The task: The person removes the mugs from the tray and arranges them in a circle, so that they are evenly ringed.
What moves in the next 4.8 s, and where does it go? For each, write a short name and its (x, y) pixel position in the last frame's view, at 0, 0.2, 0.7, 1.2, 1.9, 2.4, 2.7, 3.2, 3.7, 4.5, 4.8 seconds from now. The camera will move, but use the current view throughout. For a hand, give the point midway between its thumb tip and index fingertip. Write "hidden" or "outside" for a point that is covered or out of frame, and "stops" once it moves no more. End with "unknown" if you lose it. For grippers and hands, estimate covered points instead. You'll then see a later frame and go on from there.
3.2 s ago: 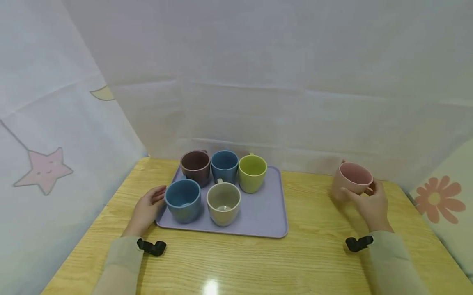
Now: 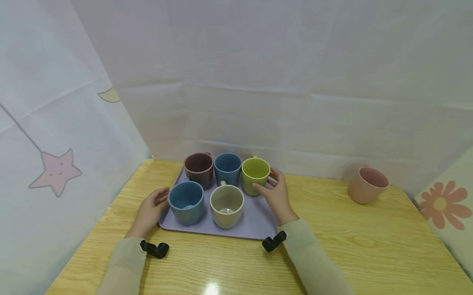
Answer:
lime green mug: (256, 175) (256, 175) (255, 175) (256, 176) (264, 183) (277, 182) (290, 180) (318, 174) (335, 180) (340, 186) (341, 185)
right hand: (256, 176) (254, 175) (250, 174) (251, 175) (259, 181) (272, 182) (285, 179) (313, 174) (331, 178) (336, 184) (337, 184)

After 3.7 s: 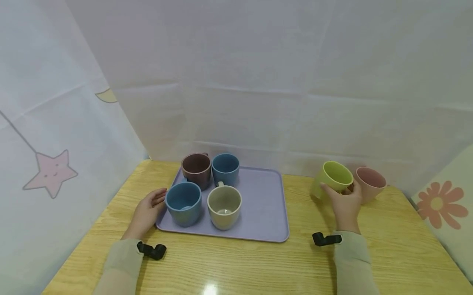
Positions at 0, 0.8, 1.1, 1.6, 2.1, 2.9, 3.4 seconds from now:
lime green mug: (333, 180) (338, 186) stops
right hand: (329, 179) (334, 184) (334, 184) (335, 185) (336, 185) (337, 184) (345, 177)

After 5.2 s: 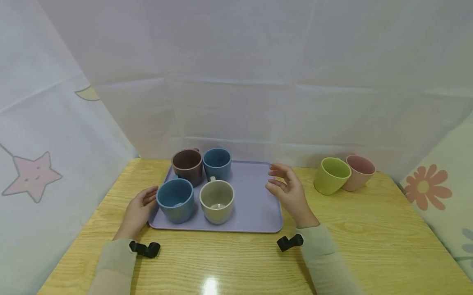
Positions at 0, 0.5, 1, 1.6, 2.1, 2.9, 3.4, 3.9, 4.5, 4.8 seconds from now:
cream mug: (217, 202) (217, 202) (217, 202) (217, 202) (216, 202) (217, 201) (223, 202) (234, 200) (250, 198) (262, 196)
right hand: (263, 175) (241, 189) (227, 197) (215, 202) (212, 202) (211, 201) (217, 201) (227, 199) (244, 198) (257, 196)

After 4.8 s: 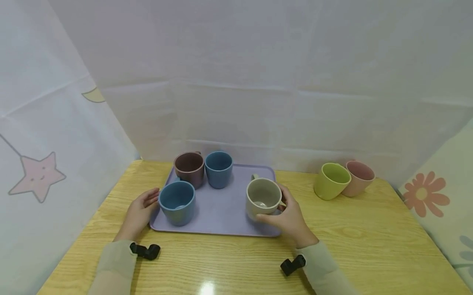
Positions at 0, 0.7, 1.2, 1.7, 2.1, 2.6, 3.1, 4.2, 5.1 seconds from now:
cream mug: (263, 200) (286, 195) (301, 196) (312, 197) (314, 198) (318, 196) (319, 197) (322, 199) (322, 199)
right hand: (257, 200) (282, 194) (297, 194) (308, 195) (311, 196) (315, 195) (315, 196) (322, 197) (300, 190)

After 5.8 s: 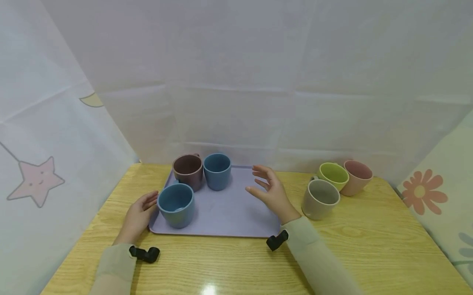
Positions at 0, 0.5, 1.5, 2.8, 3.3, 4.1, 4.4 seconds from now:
blue mug: (217, 171) (217, 171) (217, 171) (218, 173) (219, 178) (241, 185) (255, 187)
right hand: (244, 176) (224, 164) (214, 162) (214, 165) (215, 168) (236, 176) (252, 178)

